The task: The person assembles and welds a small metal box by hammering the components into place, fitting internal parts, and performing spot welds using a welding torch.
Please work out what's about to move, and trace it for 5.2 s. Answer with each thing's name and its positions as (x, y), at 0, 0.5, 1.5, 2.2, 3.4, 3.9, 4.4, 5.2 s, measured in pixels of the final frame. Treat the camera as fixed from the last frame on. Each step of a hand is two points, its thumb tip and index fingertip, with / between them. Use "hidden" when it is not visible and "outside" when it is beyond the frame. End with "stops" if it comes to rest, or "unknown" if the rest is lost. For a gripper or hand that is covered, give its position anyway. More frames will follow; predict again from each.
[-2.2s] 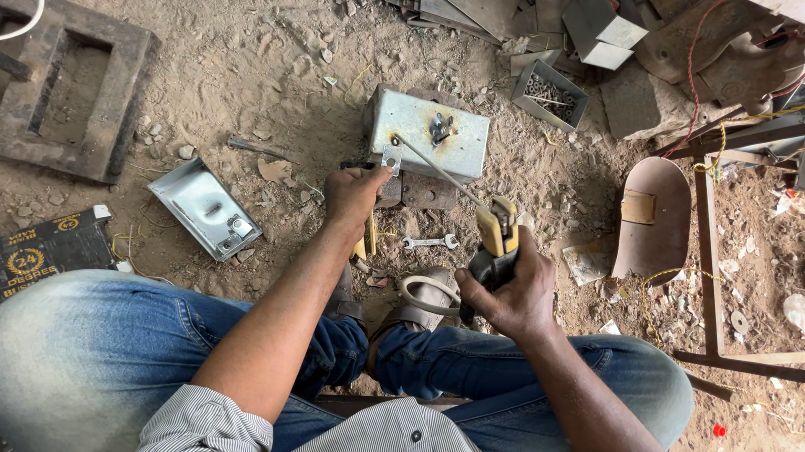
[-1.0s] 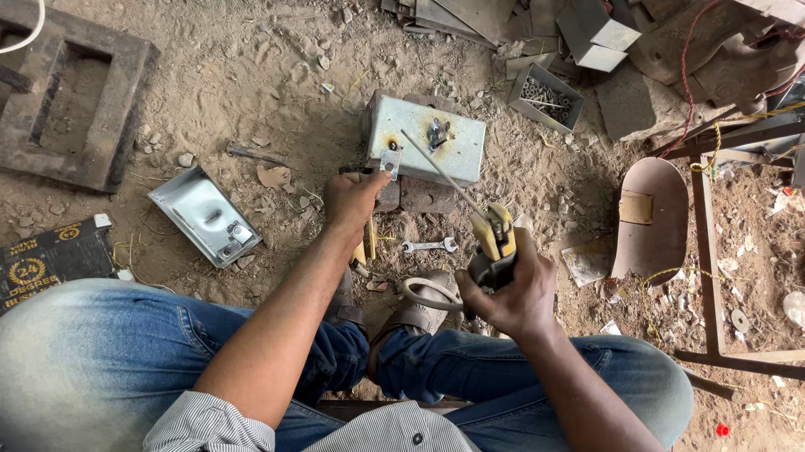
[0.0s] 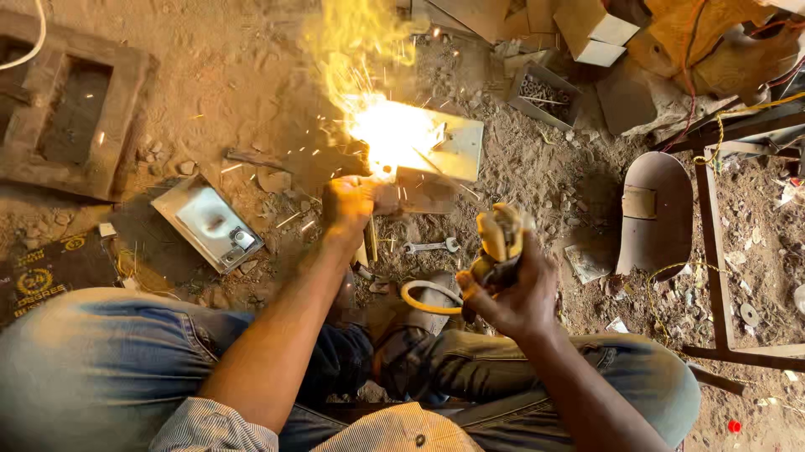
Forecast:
yellow and black welding electrode holder with rod: (499, 247) (491, 245) (487, 247) (503, 239) (479, 257) (489, 260) stops
left hand: (382, 179)/(376, 194) (384, 176)/(378, 192) (384, 188)/(382, 195) (407, 232)/(406, 236) (468, 304)/(449, 318) (469, 310)/(452, 314) (476, 317)/(459, 321) (470, 315)/(460, 325)
right hand: (462, 277)/(494, 239) (462, 274)/(490, 241) (458, 278)/(488, 253) (469, 268)/(502, 236) (441, 285)/(474, 257) (446, 281)/(481, 261) (450, 289)/(482, 266) (448, 288)/(478, 263)

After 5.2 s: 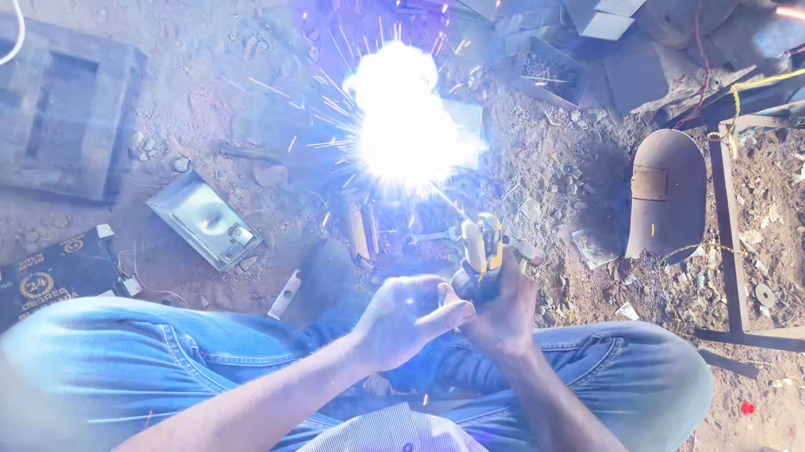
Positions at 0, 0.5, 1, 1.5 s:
yellow and black welding electrode holder with rod: (481, 259) (492, 261) (488, 257) (448, 268)
left hand: (465, 311)/(455, 322) (469, 317)/(451, 314) (467, 316)/(453, 321) (449, 327)/(431, 325)
right hand: (443, 283)/(473, 256) (443, 287)/(484, 255) (444, 284)/(481, 256) (420, 291)/(455, 258)

